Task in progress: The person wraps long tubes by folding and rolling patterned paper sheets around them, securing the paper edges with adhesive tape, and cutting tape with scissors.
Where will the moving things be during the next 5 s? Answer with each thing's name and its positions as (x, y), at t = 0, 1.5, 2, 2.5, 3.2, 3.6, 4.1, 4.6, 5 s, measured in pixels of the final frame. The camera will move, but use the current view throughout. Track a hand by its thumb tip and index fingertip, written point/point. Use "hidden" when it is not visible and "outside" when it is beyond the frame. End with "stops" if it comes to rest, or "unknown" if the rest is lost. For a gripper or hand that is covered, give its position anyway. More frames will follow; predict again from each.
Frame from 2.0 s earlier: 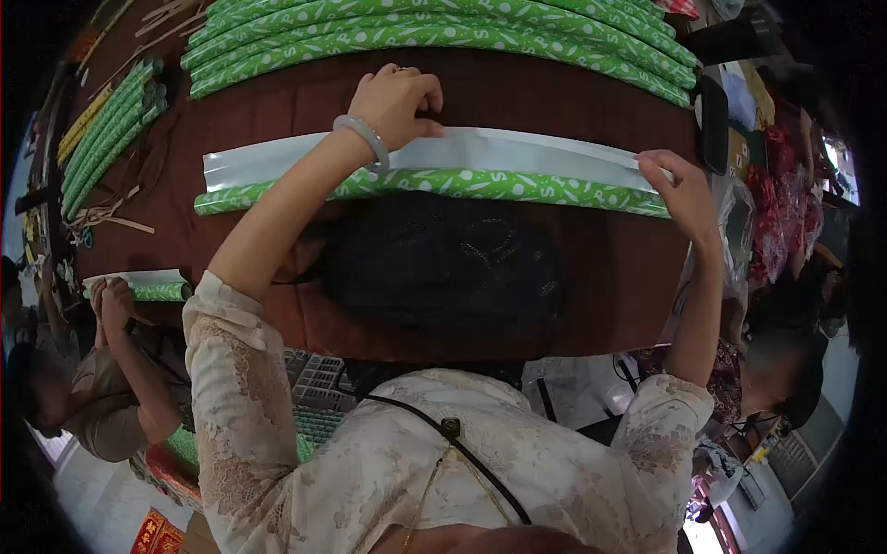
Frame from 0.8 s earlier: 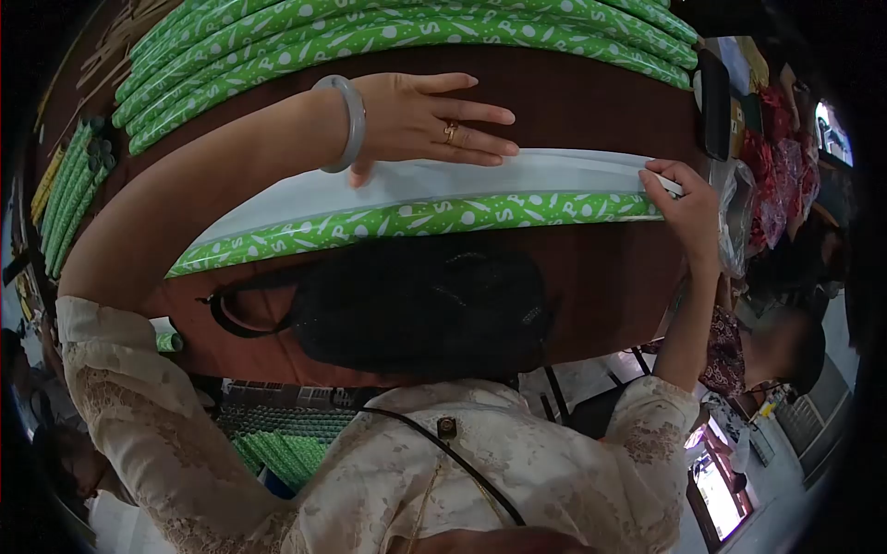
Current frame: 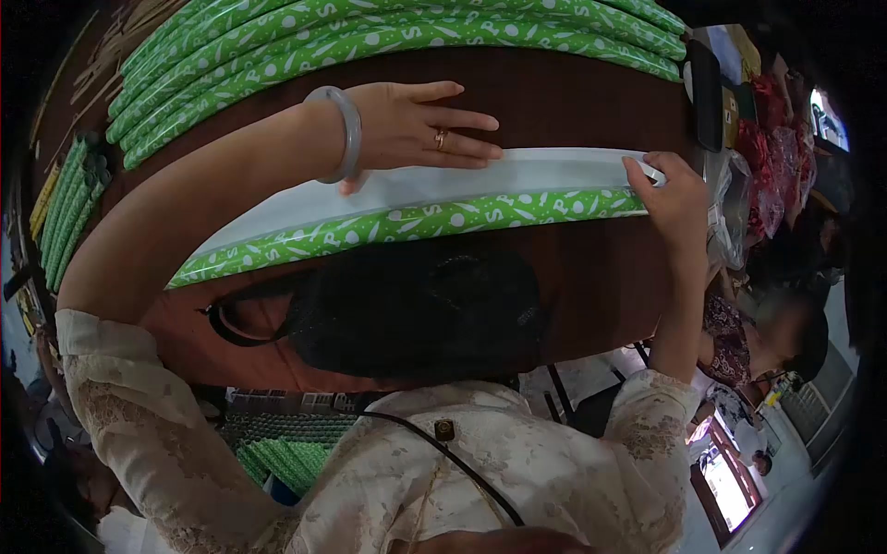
green patterned paper roll with white flap: (432, 206) (425, 200) (400, 185) (419, 187) (446, 190) (466, 187) (477, 192) stops
white tape roll: (653, 175) (630, 159) (628, 155) (624, 156) (666, 170) (707, 185) (704, 185) (701, 183) (698, 180)
left hand: (337, 188)/(482, 165) (370, 176)/(454, 158) (285, 199)/(327, 178) (526, 154)/(555, 143) (577, 160)/(587, 153) (586, 149)/(599, 147) (600, 154)/(604, 151) (594, 153)/(633, 163) (592, 154)/(627, 161)
right hand: (634, 164)/(651, 160) (619, 154)/(642, 161) (619, 153)/(642, 158) (617, 156)/(638, 161) (641, 171)/(668, 173) (700, 174)/(701, 185) (694, 176)/(706, 181) (690, 172)/(707, 181) (689, 169)/(704, 176)

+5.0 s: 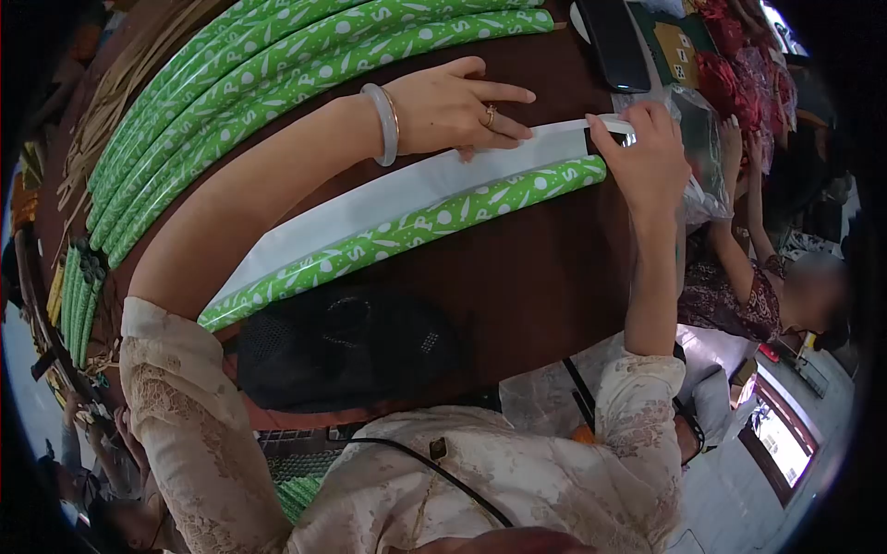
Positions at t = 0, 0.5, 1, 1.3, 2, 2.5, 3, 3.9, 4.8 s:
green patterned paper roll with white flap: (388, 224) (386, 224) (389, 222) (387, 223) (311, 225) stops
white tape roll: (621, 130) (615, 129) (609, 122) (622, 123) (614, 154) (614, 154) (614, 154) (639, 165) (662, 133)
left hand: (465, 150)/(513, 142) (471, 151)/(511, 142) (510, 139)/(554, 129) (521, 142)/(562, 130) outside outside outside (628, 182)/(615, 137) (651, 139)/(621, 123)
right hand: (600, 122)/(625, 122) (596, 121)/(623, 119) (595, 119)/(622, 114) (602, 117)/(631, 114) (681, 224)/(669, 206) outside outside (668, 327)/(684, 318) (653, 271)/(671, 225)

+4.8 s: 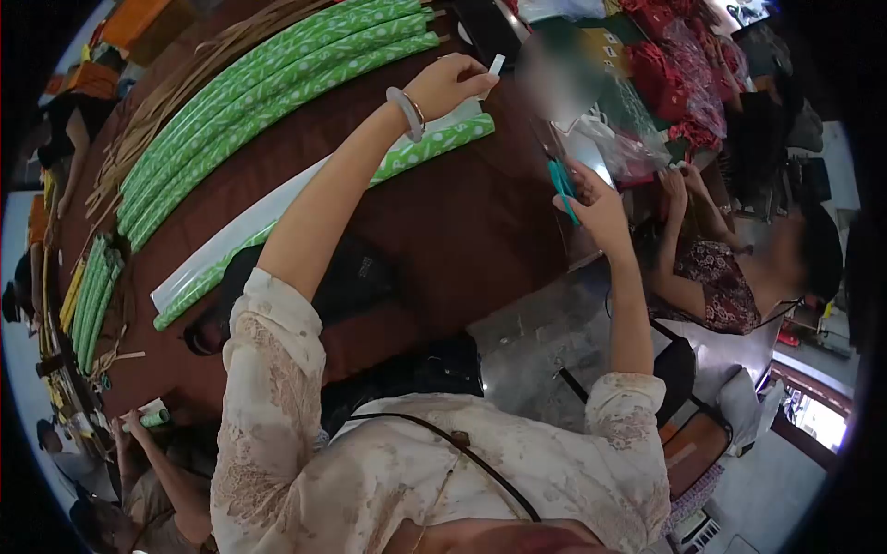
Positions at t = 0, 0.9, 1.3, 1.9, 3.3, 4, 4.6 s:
green patterned paper roll with white flap: (294, 198) (294, 198) (294, 198) (294, 198) (294, 198) (309, 198) (314, 193)
white tape roll: (495, 68) (475, 74) (475, 72) (472, 75) (541, 121) stops
teal-handled scissors: (560, 173) (537, 132) (528, 130) (527, 133) (584, 196) stops
left hand: (496, 79)/(484, 83) (474, 86)/(470, 81) (474, 85)/(472, 79) (470, 86)/(468, 82) (372, 115)/(375, 97) (217, 232)/(212, 225) (221, 244)/(214, 236)
right hand: (562, 193)/(571, 155) (533, 148)/(529, 119) (523, 146)/(520, 119) (519, 146)/(516, 118) (559, 213)/(570, 202) (430, 175)/(429, 171) (343, 162)/(346, 146)

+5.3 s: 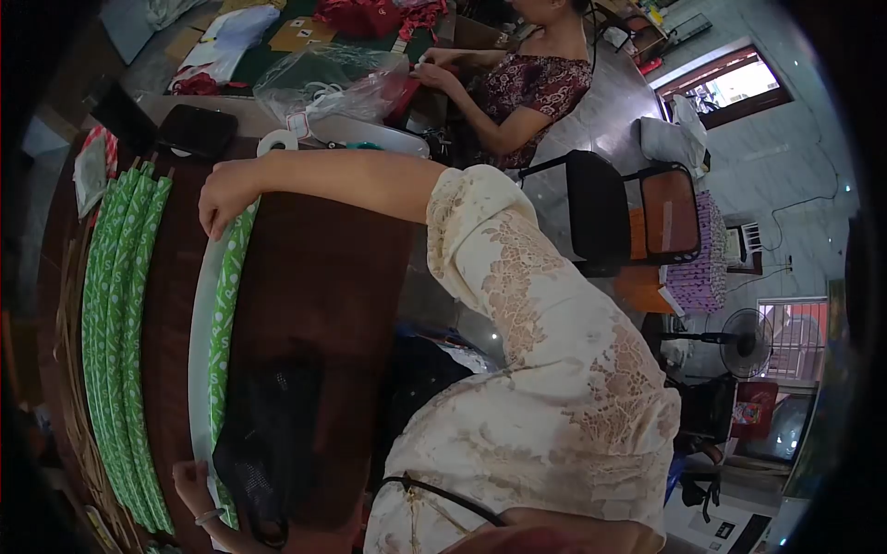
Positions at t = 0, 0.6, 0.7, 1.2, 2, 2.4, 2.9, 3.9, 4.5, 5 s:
green patterned paper roll with white flap: (212, 360) (211, 361) (212, 361) (210, 362) (211, 363) (210, 387) (208, 392) (213, 350) (208, 388) (207, 398)
right hand: (217, 242)/(214, 235) (213, 272)/(210, 259) (214, 271)/(212, 259) (209, 267)/(209, 256) (212, 267)/(211, 254) (212, 257)/(213, 252) (214, 246)/(213, 244) (219, 243)/(214, 231) (209, 248)/(209, 244) (204, 254)/(205, 250)

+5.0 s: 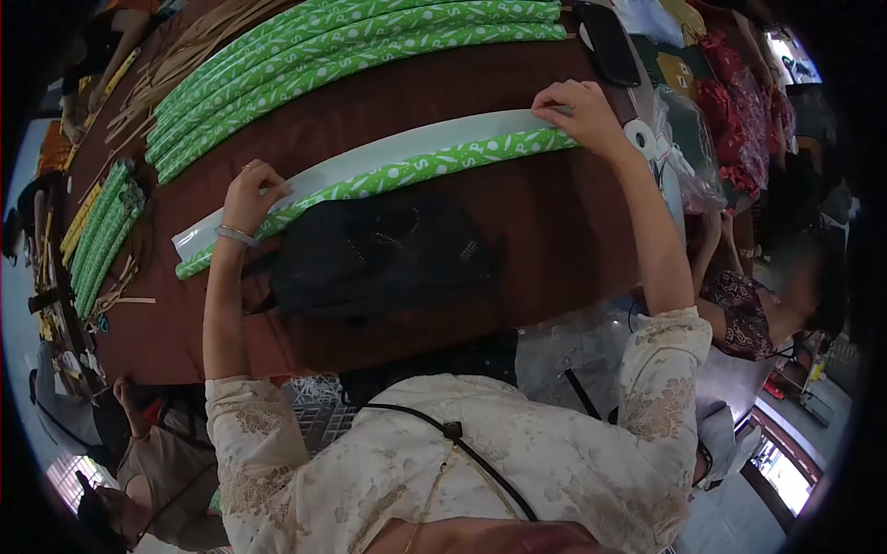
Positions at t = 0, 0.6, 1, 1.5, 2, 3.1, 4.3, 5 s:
green patterned paper roll with white flap: (385, 168) (374, 171) (383, 167) (346, 180) (319, 190) (312, 189) (254, 219) (252, 230)
left hand: (285, 188)/(275, 187) (285, 189)/(277, 188) (286, 189)/(277, 186) (284, 186)/(275, 186) (284, 186)/(280, 187) (283, 185)/(279, 173) (175, 247)/(173, 232) (179, 247)/(173, 232)
right hand: (543, 112)/(542, 110) (546, 111)/(551, 112) (592, 114)/(594, 111) (550, 101)/(551, 87) (353, 155)/(353, 148) (388, 145)/(398, 134) (176, 245)/(178, 236) (176, 245)/(181, 232)

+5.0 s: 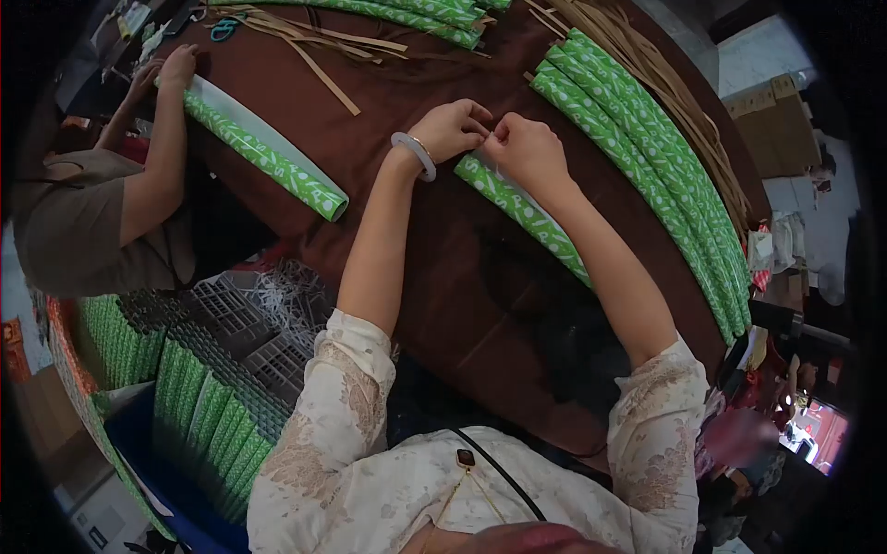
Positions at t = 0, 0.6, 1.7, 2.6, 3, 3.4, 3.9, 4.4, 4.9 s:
green patterned paper roll with white flap: (575, 255) (609, 283) (649, 323) (642, 316) (638, 316) (642, 323) (639, 303) stops
white tape backing strip: (489, 136) (575, 176) (690, 363) (699, 438) hidden hidden hidden hidden hidden
left hand: (480, 139)/(484, 117) (481, 138)/(484, 121) (607, 282)/(605, 269) (580, 276)/(596, 259) (581, 278)/(596, 261) (575, 274)/(595, 260) (589, 260)/(608, 255) (593, 275)/(606, 262) (592, 273)/(605, 261)
right hand: (491, 140)/(504, 138) (607, 180)/(601, 185) (693, 371)/(699, 365) (717, 428)/(706, 429) (722, 427)/(721, 426) (668, 386)/(679, 369) (675, 382)/(688, 373) stops

